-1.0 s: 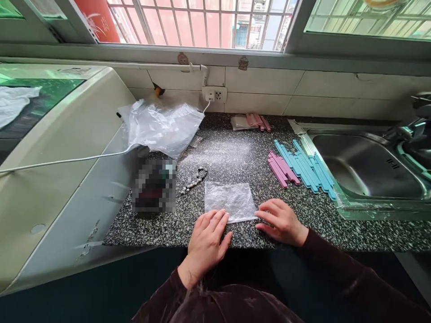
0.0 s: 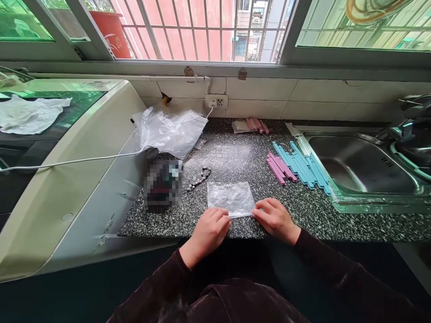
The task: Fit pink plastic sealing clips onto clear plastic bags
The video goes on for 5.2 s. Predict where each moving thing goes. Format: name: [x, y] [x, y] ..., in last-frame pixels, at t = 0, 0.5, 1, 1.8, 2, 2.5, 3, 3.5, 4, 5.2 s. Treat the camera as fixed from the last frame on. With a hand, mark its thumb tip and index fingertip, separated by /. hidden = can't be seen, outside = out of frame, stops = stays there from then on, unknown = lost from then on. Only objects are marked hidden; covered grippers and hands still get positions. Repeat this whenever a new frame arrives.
clear plastic bag: [231, 199] [231, 201] [236, 209] [232, 203] [232, 201] [231, 201] [228, 202] [229, 207] [230, 196] [225, 187]
pink sealing clip: [275, 171] [275, 171] [275, 171] [275, 171] [275, 171] [275, 171] [275, 171] [275, 171] [275, 171] [267, 166]
left hand: [230, 221]/[230, 222] [233, 216]/[233, 219] [215, 220]/[223, 220] [216, 201]/[211, 212] [216, 200]/[210, 210] [241, 220]/[241, 201] [236, 209]/[237, 202] [240, 195]/[240, 196] [240, 181]/[235, 189] [229, 172]/[229, 178]
right hand: [257, 214]/[253, 214] [256, 213]/[251, 209] [259, 210]/[253, 208] [253, 202]/[258, 207] [255, 203]/[256, 201] [254, 207]/[251, 207] [252, 205]/[253, 207] [246, 191]/[251, 196] [243, 174]/[246, 178] [272, 174]/[276, 178]

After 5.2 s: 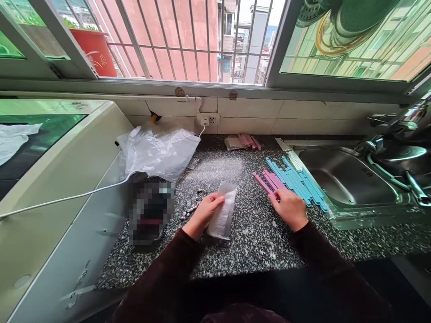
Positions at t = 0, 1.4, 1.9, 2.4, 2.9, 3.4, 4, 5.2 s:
clear plastic bag: [223, 212] [221, 224] stops
pink sealing clip: [263, 184] [223, 196] [225, 199] [227, 196] stops
left hand: [228, 197]/[226, 201] [225, 194]/[229, 196] [228, 195]/[228, 203] [229, 200]/[231, 204] [219, 193]/[226, 197] stops
right hand: [270, 193]/[274, 197] [237, 201]/[238, 199] [231, 205]/[233, 199] [236, 200]/[236, 199] [237, 200]/[236, 199] [238, 199]/[234, 197] stops

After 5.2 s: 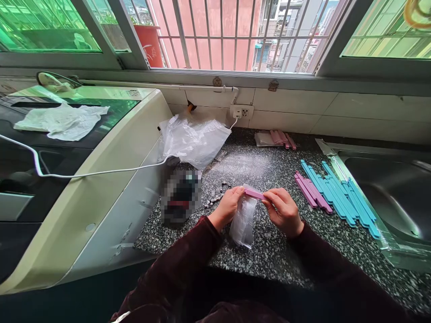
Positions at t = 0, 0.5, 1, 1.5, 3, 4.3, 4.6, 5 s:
clear plastic bag: [243, 222] [244, 222] [243, 220] [242, 217] [239, 212] [236, 207] [236, 210] [239, 207]
pink sealing clip: [253, 194] [254, 194] [254, 192] [255, 191] [274, 189] [273, 186] [275, 192] [286, 187]
left hand: [247, 187]/[249, 194] [248, 187]/[250, 194] [248, 186]/[251, 195] [248, 185]/[250, 193] [238, 180]/[243, 185] [234, 177]/[238, 183] [236, 179]/[240, 185] [243, 187]/[245, 186]
right hand: [265, 200]/[261, 196] [265, 200]/[261, 196] [265, 198]/[261, 194] [267, 195]/[265, 192] [287, 191]/[286, 189] [282, 191]/[284, 184] [272, 194]/[274, 187] [280, 189]/[282, 188]

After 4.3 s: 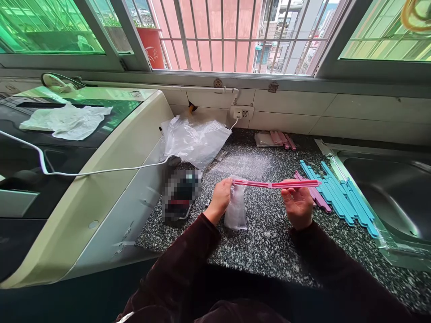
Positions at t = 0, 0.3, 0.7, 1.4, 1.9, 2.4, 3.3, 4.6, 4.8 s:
clear plastic bag: [236, 205] [236, 209] [239, 206] [246, 214] [244, 211] [243, 209] [243, 216] stops
pink sealing clip: [272, 185] [275, 191] [285, 187] [269, 192] [265, 193] [264, 192] [251, 191] stops
left hand: [234, 176]/[238, 183] [236, 178]/[240, 185] [243, 186]/[245, 186] [252, 193]/[252, 192] [250, 189]/[251, 190] [248, 188]/[249, 188] [253, 192]/[252, 196] [247, 186]/[246, 193] [247, 186]/[245, 194]
right hand: [282, 190]/[283, 183] [271, 193]/[273, 186] [280, 188]/[281, 187] [267, 195]/[267, 192] [265, 196]/[265, 193] [271, 197]/[273, 194] [263, 199]/[259, 195] [260, 200]/[256, 196] [261, 198]/[261, 190]

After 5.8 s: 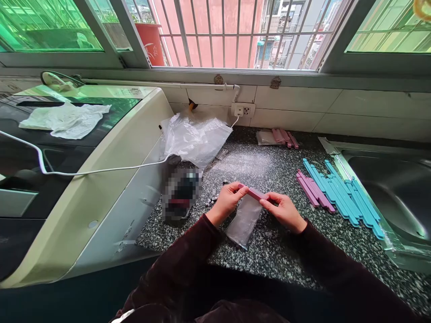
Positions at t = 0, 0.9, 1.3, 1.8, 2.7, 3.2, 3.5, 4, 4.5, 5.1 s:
clear plastic bag: [244, 220] [263, 204] [250, 215] [250, 205] [261, 170] [271, 134] [270, 134] stops
pink sealing clip: [254, 193] [270, 179] [257, 192] [252, 183] [267, 155] [285, 134] [284, 133] stops
clear plastic bag: hidden hidden hidden hidden hidden hidden hidden hidden [216, 143] [226, 166]
left hand: [251, 187]/[247, 195] [262, 208]/[257, 214] [256, 192]/[253, 193] [248, 185]/[245, 184] [258, 173]/[256, 166] [266, 149]/[265, 138] [263, 145]/[261, 135] [259, 158]/[259, 156] [214, 152]/[215, 153] [226, 169]/[226, 163]
right hand: [259, 200]/[262, 206] [279, 187]/[278, 191] [263, 197]/[263, 198] [257, 202]/[259, 206] [273, 165]/[272, 164] [283, 140]/[284, 142] [282, 137]/[283, 141] [278, 138]/[279, 141] [235, 142]/[235, 144] [228, 151]/[227, 154]

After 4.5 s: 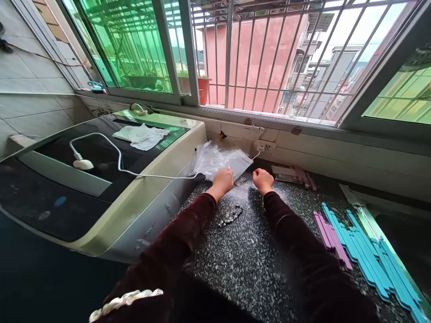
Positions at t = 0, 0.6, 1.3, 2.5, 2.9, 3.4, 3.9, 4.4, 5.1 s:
clear plastic bag: [238, 170] [243, 193] [267, 230] [265, 232] [269, 229] [270, 234] [270, 238] [271, 241] [271, 243]
left hand: [235, 178]/[235, 179] [242, 195]/[243, 190] [262, 208]/[262, 212] [265, 216]/[264, 221] [263, 216]/[261, 221] [264, 226]/[262, 230] [271, 228]/[266, 229] [273, 231]/[268, 233] [272, 235]/[269, 236]
right hand: [255, 173]/[254, 174] [246, 180]/[245, 181] [280, 236]/[283, 240] [277, 238]/[277, 240] [281, 235]/[282, 237] [283, 235]/[286, 241] [280, 239]/[282, 247] [277, 236]/[277, 239] [276, 237]/[277, 242]

